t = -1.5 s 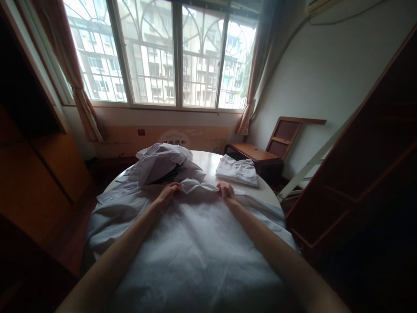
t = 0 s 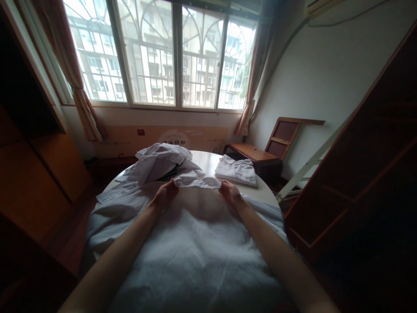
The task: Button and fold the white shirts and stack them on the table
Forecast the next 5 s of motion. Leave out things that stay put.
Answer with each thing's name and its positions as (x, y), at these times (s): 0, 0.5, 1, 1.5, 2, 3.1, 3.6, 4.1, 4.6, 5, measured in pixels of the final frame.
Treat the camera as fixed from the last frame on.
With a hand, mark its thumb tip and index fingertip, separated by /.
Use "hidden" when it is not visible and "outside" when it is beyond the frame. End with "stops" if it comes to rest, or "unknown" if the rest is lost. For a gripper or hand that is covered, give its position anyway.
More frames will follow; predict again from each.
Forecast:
left hand: (174, 179)/(177, 179) (175, 179)/(178, 183) (173, 177)/(174, 184) (176, 178)/(182, 179) (176, 180)/(173, 184) (183, 188)/(180, 184) (178, 188)/(177, 185) (175, 193)/(180, 191) (182, 195)/(184, 196) (180, 195)/(184, 197)
right hand: (220, 182)/(221, 184) (218, 183)/(220, 186) (215, 185)/(216, 187) (217, 186)/(218, 186) (216, 187)/(219, 189) (215, 186)/(216, 185) (216, 190)/(218, 181) (220, 188)/(214, 187) (212, 190)/(211, 192) (210, 192)/(209, 197)

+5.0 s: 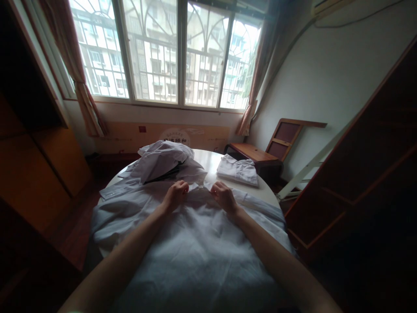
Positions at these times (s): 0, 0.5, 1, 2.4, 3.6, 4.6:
left hand: (183, 193)/(187, 194) (186, 197)/(195, 192) (193, 195)/(201, 195) (185, 190)/(184, 191) (188, 189)/(187, 189) (192, 192)/(192, 190)
right hand: (213, 191)/(212, 195) (212, 198)/(206, 192) (212, 198)/(202, 190) (218, 188)/(215, 188) (216, 190)/(215, 189) (209, 193)/(210, 189)

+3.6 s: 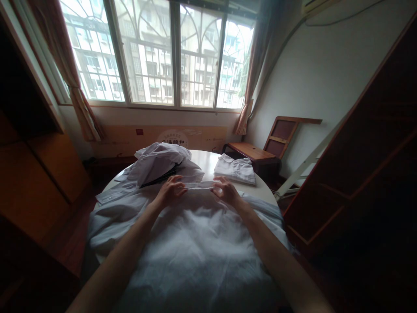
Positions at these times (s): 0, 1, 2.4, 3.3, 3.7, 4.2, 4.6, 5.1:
right hand: (213, 190)/(212, 189) (206, 193)/(206, 189) (204, 190)/(204, 193) (213, 190)/(214, 190) (215, 187)/(214, 189) (222, 180)/(218, 182) (215, 188)/(217, 189) (217, 186)/(219, 190)

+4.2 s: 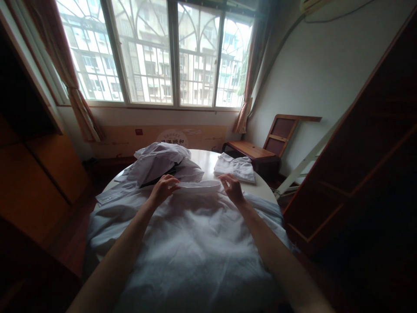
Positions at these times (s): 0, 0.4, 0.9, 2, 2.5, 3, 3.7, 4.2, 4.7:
white long-sleeved shirt: (195, 241) (196, 241) (196, 241) (196, 241) (195, 242) (196, 241) (196, 240) (195, 226) (193, 228)
left hand: (179, 186)/(179, 185) (179, 188)/(177, 191) (176, 188)/(178, 189) (188, 189)/(191, 189) (193, 197)/(196, 200) (186, 195)/(190, 188) (178, 188)/(179, 191) (180, 171)/(178, 175) (168, 184)/(166, 186)
right hand: (222, 179)/(218, 180) (215, 186)/(217, 188) (217, 185)/(219, 188) (209, 188)/(207, 190) (203, 195)/(201, 197) (212, 188)/(208, 186) (217, 189)/(213, 187) (214, 171)/(217, 175) (230, 191)/(232, 192)

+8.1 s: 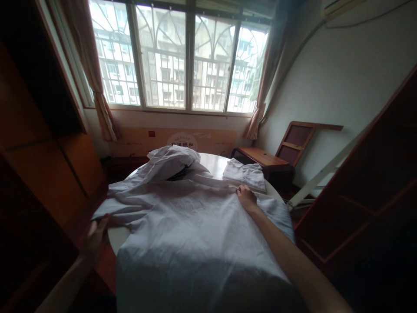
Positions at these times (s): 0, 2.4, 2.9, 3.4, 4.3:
white long-sleeved shirt: (203, 235) (210, 234) (209, 226) (208, 222) (208, 226)
left hand: (111, 217)/(114, 212) (160, 191)/(154, 199) (157, 173)/(157, 171) (168, 179)/(165, 178) unknown
right hand: (237, 190)/(237, 192) (261, 198)/(260, 197) (254, 186)/(255, 188) (252, 187)/(250, 185) (261, 231)/(265, 230)

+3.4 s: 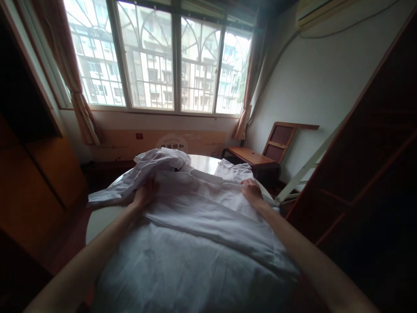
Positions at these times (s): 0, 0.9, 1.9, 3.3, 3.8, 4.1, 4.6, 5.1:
white long-sleeved shirt: (201, 226) (201, 231) (202, 234) (198, 231) (200, 232) (199, 234) (200, 237) (201, 237)
right hand: (244, 187)/(241, 185) (254, 232)/(258, 231) unknown

